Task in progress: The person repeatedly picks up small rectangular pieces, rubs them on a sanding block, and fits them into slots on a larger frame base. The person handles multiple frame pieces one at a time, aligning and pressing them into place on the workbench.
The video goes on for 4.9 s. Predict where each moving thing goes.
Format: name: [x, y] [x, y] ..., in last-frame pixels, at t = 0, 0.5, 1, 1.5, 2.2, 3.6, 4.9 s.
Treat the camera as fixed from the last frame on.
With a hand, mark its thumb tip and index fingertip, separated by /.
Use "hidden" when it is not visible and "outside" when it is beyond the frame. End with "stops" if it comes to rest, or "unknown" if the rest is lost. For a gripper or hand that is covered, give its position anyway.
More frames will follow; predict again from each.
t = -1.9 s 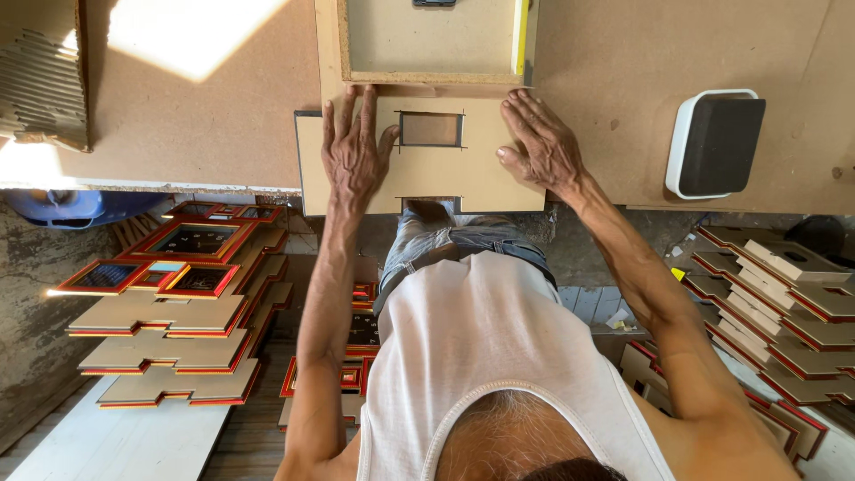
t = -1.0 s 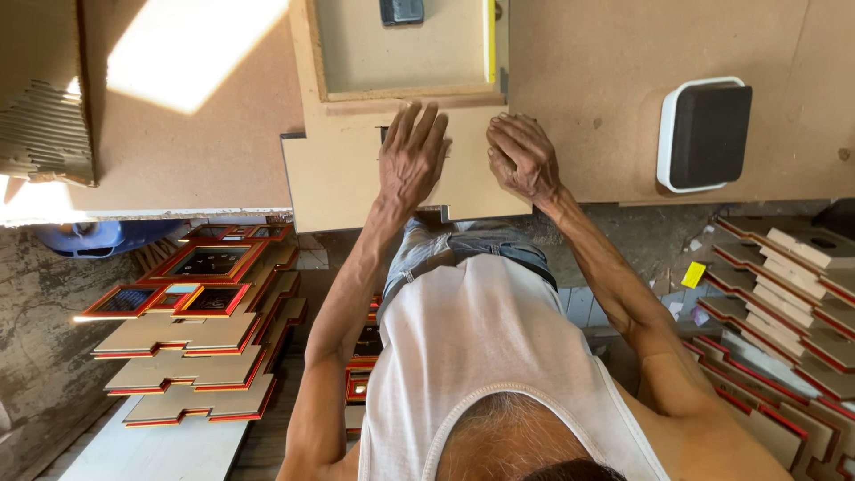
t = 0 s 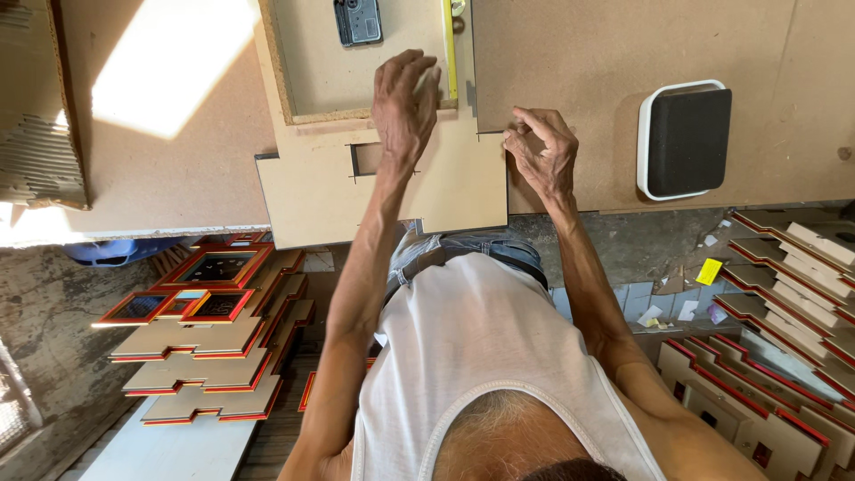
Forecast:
wooden clock frame with yellow-edged back box: [361, 37] [361, 37] [361, 37] [371, 33] [362, 29] [353, 195] [368, 326]
left hand: [449, 75]/[444, 61] [464, 96]/[472, 87] [410, 104]/[422, 68] [341, 126]/[334, 102] [324, 95]/[277, 64] [345, 238]/[298, 246] [455, 377]/[455, 372]
right hand: [504, 133]/[515, 110] [525, 116]/[529, 97] [457, 119]/[475, 73] [453, 132]/[492, 80] [448, 103]/[463, 75] [423, 311]/[394, 296] [369, 363]/[368, 361]

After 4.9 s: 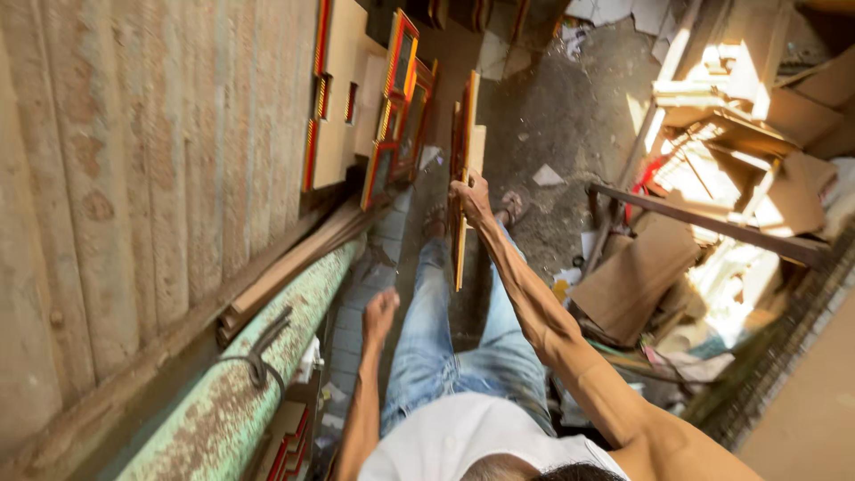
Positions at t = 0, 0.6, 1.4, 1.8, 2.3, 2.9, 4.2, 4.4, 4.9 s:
wooden clock frame with yellow-edged back box: [466, 167] [412, 116] outside stops
wooden clock frame with teal-edged back box: hidden hidden outside outside [708, 99] outside outside outside outside
left hand: [402, 283]/[398, 276] [397, 281]/[396, 276] [468, 210]/[462, 209] [484, 207]/[479, 211] [542, 142]/[545, 156] [805, 159]/[775, 159] outside outside outside
right hand: [448, 176]/[448, 173] [384, 115]/[388, 117] outside outside [776, 197]/[757, 196] outside [756, 443]/[760, 441] [747, 433]/[758, 439] outside

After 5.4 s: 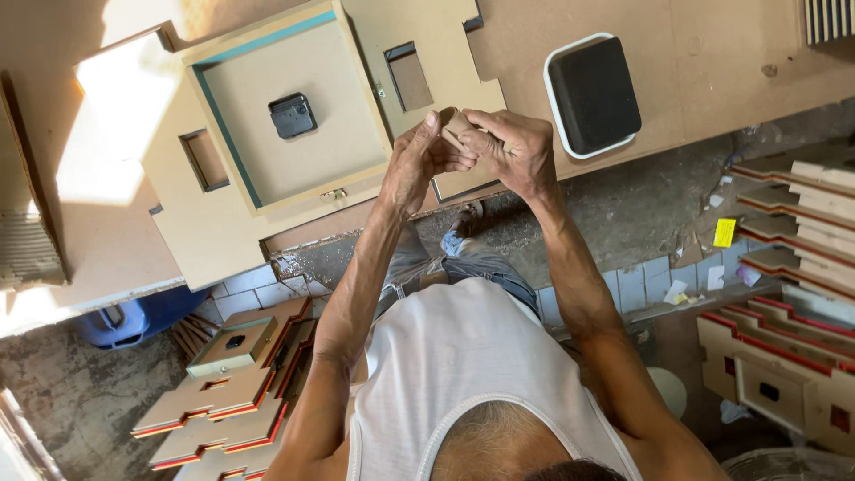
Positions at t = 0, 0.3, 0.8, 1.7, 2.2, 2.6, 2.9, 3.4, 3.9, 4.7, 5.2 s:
brown paper tape strip: [456, 128] [451, 124] [415, 112] [554, 61] [579, 66] [591, 72] [589, 72] [593, 82] [587, 91] [586, 80] [588, 77]
left hand: [429, 118]/[455, 117] [426, 108]/[448, 112] [406, 110]/[423, 122] [555, 60]/[544, 14] [589, 114]/[609, 80] [588, 159]/[620, 101] [589, 162]/[623, 110] [585, 155]/[612, 70] [584, 160]/[595, 73] [577, 169]/[609, 74] [580, 174]/[608, 81]
right hand: [464, 135]/[468, 108] [440, 132]/[455, 105] [414, 126]/[432, 124] [562, 94]/[567, 95] [597, 107]/[604, 107] [614, 122]/[637, 111] [625, 136]/[641, 130] [613, 136]/[635, 119] [585, 143]/[593, 132] [593, 119]/[601, 127] [603, 109]/[614, 118]

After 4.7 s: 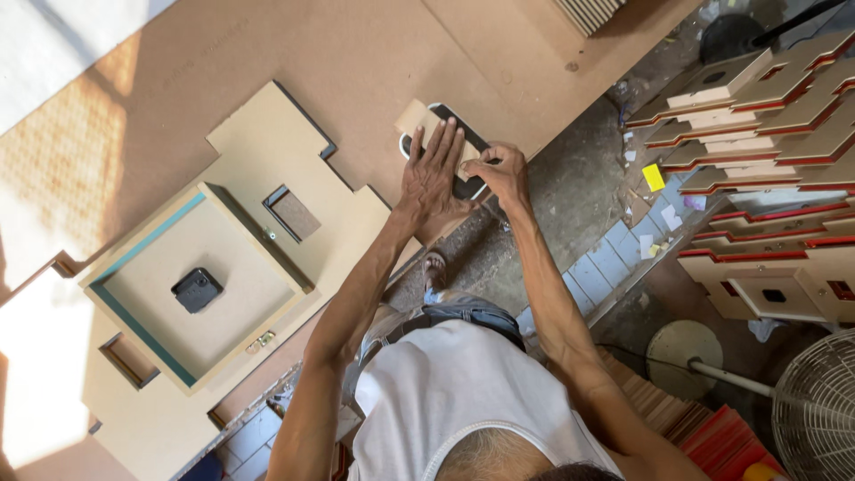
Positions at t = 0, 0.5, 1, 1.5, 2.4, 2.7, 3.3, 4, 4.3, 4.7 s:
brown paper tape strip: [444, 140] [444, 138] [450, 138] [451, 130] [505, 203] [502, 201] [394, 230] [295, 318] [286, 322] [286, 317]
left hand: [477, 210]/[458, 129] [482, 212]/[462, 133] [485, 207]/[470, 134] [487, 202]/[472, 131] [488, 180]/[465, 130] [485, 176]/[462, 132] [441, 314]/[421, 252] [239, 358]/[239, 360] [227, 359]/[227, 362] [228, 353]/[218, 359]
right hand: [466, 166]/[477, 169] [469, 156]/[483, 157] [477, 155]/[482, 157] [480, 160]/[487, 160] [539, 237]/[540, 238] [538, 232]/[538, 228] [441, 307]/[445, 293] [345, 266]/[353, 257] [338, 274]/[345, 265] [340, 266]/[347, 256]

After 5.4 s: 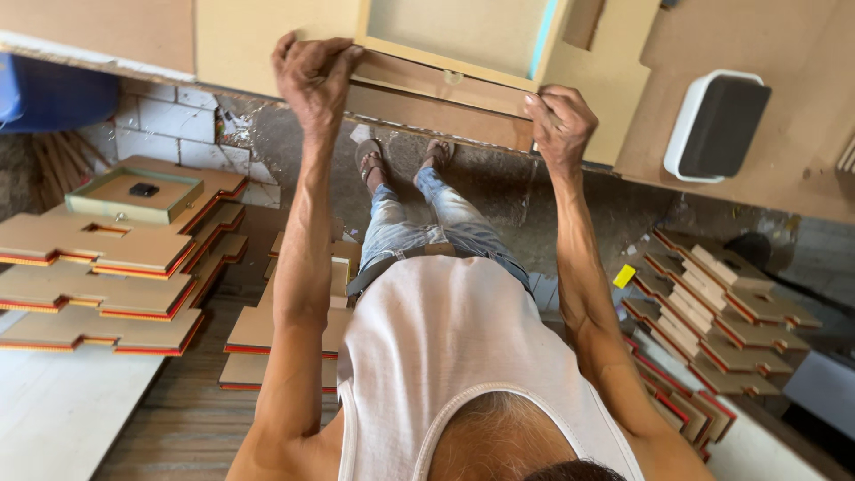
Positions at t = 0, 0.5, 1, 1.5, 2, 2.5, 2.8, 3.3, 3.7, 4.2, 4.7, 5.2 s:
brown paper tape strip: [444, 86] [443, 86] [443, 84] [427, 78] [440, 81] [443, 82] [448, 87] [449, 85] [449, 86] [450, 84] [444, 85] [441, 84]
left hand: [358, 45]/[349, 44] [355, 51]/[342, 46] [357, 49]/[341, 33] [364, 47]/[351, 34] [367, 43]/[348, 13] [373, 60]/[377, 32] [441, 66]/[438, 53] [436, 73]/[431, 43] [443, 65]/[438, 47] [433, 57]/[427, 31] [396, 65]/[401, 31] [373, 57]/[373, 35]
right hand: [528, 97]/[534, 99] [527, 100]/[532, 102] [522, 96]/[550, 70] [474, 74]/[483, 57] [505, 89]/[511, 68] [511, 92]/[514, 73] [470, 80]/[485, 57] [472, 82]/[488, 58] [464, 67]/[470, 59] [467, 65]/[478, 55] [485, 92]/[500, 52] [495, 97]/[514, 65]

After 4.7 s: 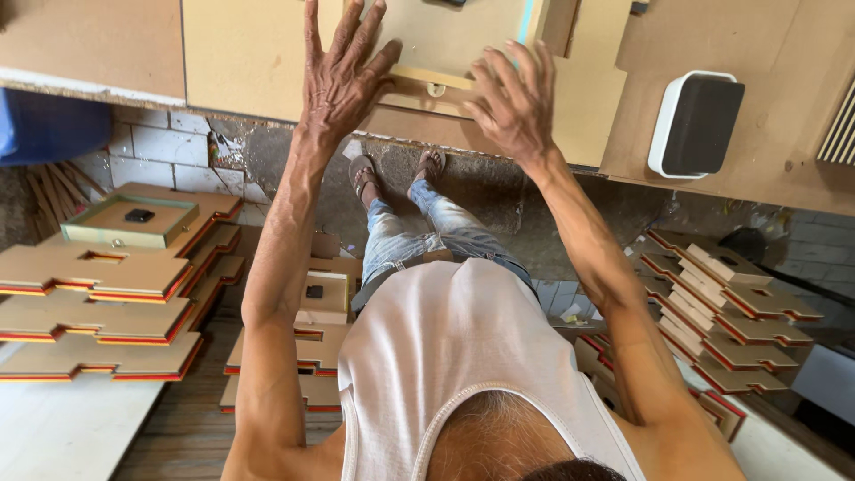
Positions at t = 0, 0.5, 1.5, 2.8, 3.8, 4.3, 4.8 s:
left hand: [383, 82]/[386, 50] [361, 75]/[359, 54] [378, 123]/[364, 83] [355, 65]/[349, 41] [486, 114]/[488, 82] [477, 87]/[477, 58] [468, 75]/[472, 58]
right hand: [471, 103]/[484, 65] [481, 108]/[497, 76] [479, 161]/[488, 118] [506, 156]/[512, 124] [537, 116]/[547, 102] [477, 146]/[489, 111] [442, 139]/[486, 83]

